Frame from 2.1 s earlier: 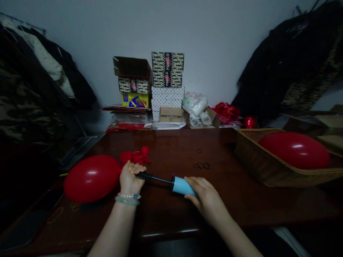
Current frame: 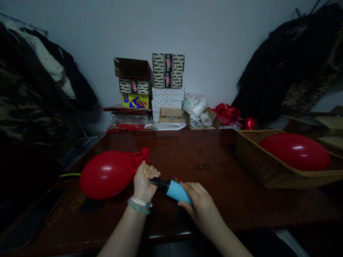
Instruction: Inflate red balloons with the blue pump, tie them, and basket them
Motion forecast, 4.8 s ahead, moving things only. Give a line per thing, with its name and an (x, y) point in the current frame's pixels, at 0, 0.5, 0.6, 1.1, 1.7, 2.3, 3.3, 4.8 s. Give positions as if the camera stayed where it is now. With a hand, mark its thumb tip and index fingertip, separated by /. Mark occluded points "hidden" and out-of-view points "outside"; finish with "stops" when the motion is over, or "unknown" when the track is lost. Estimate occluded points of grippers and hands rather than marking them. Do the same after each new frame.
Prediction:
red balloon: (107, 175) (95, 178) (96, 175) (110, 174) (95, 178) (102, 178) (88, 180) (96, 179)
blue hand pump: (175, 191) (181, 189) (181, 189) (177, 191) (180, 188) (179, 189) (181, 188) (183, 188)
left hand: (148, 162)/(144, 174) (136, 161)/(132, 172) (137, 161)/(132, 172) (149, 162)/(146, 175) (136, 161)/(131, 172) (145, 162)/(141, 173) (133, 161)/(129, 171) (137, 162)/(132, 172)
right hand: (181, 201)/(179, 184) (188, 199)/(184, 183) (187, 198)/(184, 183) (183, 201)/(180, 185) (187, 197)/(184, 181) (185, 198)/(183, 183) (189, 198)/(186, 181) (190, 196)/(186, 182)

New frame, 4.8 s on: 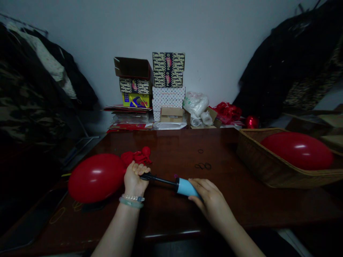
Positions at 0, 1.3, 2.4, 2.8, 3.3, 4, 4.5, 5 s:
red balloon: (97, 178) (93, 177) (89, 176) (98, 173) (108, 173) (96, 174) (111, 174) (93, 174)
blue hand pump: (184, 187) (182, 188) stops
left hand: (138, 161)/(134, 171) (136, 159)/(130, 169) (134, 159)/(128, 168) (141, 159)/(136, 170) (150, 160)/(146, 172) (139, 159)/(134, 170) (151, 161)/(147, 173) (136, 158)/(131, 169)
right hand: (192, 195)/(188, 181) (190, 196)/(186, 181) (189, 198)/(186, 181) (188, 198)/(186, 182) (183, 200)/(181, 183) (189, 198)/(185, 182) (183, 200)/(181, 184) (187, 199)/(184, 182)

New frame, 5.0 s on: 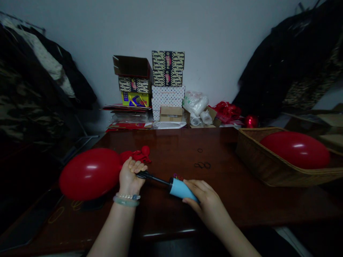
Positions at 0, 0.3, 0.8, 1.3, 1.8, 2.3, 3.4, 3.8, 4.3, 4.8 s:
red balloon: (91, 173) (86, 174) (108, 171) (93, 172) (92, 173) (105, 176) (103, 176) (102, 173) (86, 178) (111, 173)
left hand: (135, 158)/(129, 168) (133, 158)/(127, 168) (150, 161)/(146, 172) (137, 158)/(132, 169) (136, 159)/(131, 170) (149, 160)/(145, 173) (147, 161)/(143, 172) (145, 159)/(141, 171) (131, 158)/(131, 161) (152, 165)/(149, 164)

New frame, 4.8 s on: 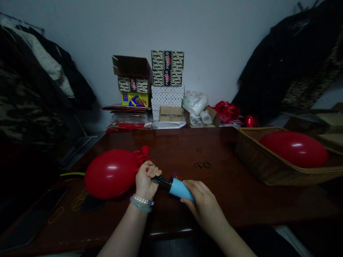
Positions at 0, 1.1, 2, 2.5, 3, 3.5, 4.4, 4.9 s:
red balloon: (111, 173) (93, 172) (86, 177) (97, 181) (108, 180) (85, 184) (96, 173) (94, 178)
left hand: (152, 165)/(149, 164) (134, 158)/(133, 161) (130, 157)/(127, 169) (138, 159)/(133, 171) (148, 160)/(144, 172) (131, 159)/(126, 169) (137, 157)/(136, 170) (136, 159)/(135, 170)
right hand: (184, 197)/(182, 183) (191, 195)/(188, 181) (189, 194)/(187, 179) (189, 192)/(186, 179) (182, 196)/(180, 182) (191, 194)/(188, 180) (186, 198)/(184, 182) (189, 196)/(186, 181)

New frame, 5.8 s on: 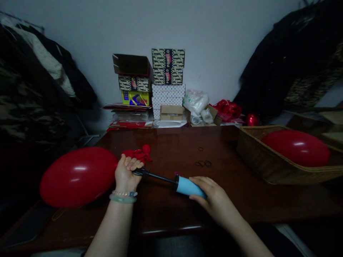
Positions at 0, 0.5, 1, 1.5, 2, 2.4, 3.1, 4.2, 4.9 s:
red balloon: (79, 177) (87, 173) (106, 171) (92, 169) (111, 166) (103, 171) (100, 175) (83, 184) (106, 175)
blue hand pump: (184, 186) (182, 186) (177, 188) (184, 191) (178, 193) (176, 191) (185, 190) (188, 185) (179, 189)
left hand: (127, 154)/(126, 166) (133, 155)/(132, 167) (146, 156)/(146, 170) (133, 154)/(132, 166) (148, 155)/(147, 169) (146, 154)/(143, 168) (139, 155)/(138, 168) (130, 155)/(129, 167) (148, 156)/(147, 170)
right hand: (192, 196)/(189, 180) (190, 195)/(187, 180) (183, 197)/(181, 183) (193, 202)/(189, 186) (186, 204)/(183, 189) (184, 204)/(182, 188) (193, 200)/(189, 184) (197, 193)/(193, 179) (185, 198)/(183, 183)

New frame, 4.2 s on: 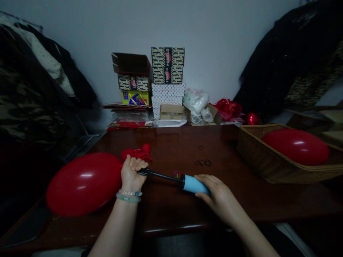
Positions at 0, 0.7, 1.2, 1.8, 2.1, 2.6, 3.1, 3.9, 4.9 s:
red balloon: (85, 183) (108, 175) (88, 178) (117, 171) (90, 174) (93, 182) (107, 181) (103, 182) (91, 183)
blue hand pump: (190, 184) (181, 188) (188, 186) (181, 188) (185, 186) (186, 183) (182, 184) (183, 184) (190, 183)
left hand: (131, 154)/(130, 166) (150, 155)/(149, 170) (135, 155)/(135, 166) (151, 156)/(151, 170) (135, 154)/(135, 166) (135, 155)/(136, 167) (148, 157)/(150, 170) (144, 156)/(145, 169) (135, 155)/(135, 167)
right hand: (199, 192)/(195, 178) (187, 198)/(185, 182) (196, 195)/(193, 180) (188, 198)/(185, 182) (193, 196)/(190, 180) (194, 191)/(191, 177) (188, 193)/(186, 179) (190, 192)/(188, 179) (197, 191)/(193, 176)

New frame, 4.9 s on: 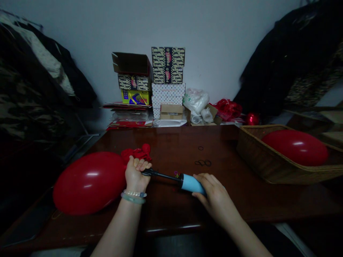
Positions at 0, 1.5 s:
red balloon: (90, 183) (97, 159)
left hand: (134, 155)/(135, 167) (142, 153)/(150, 160)

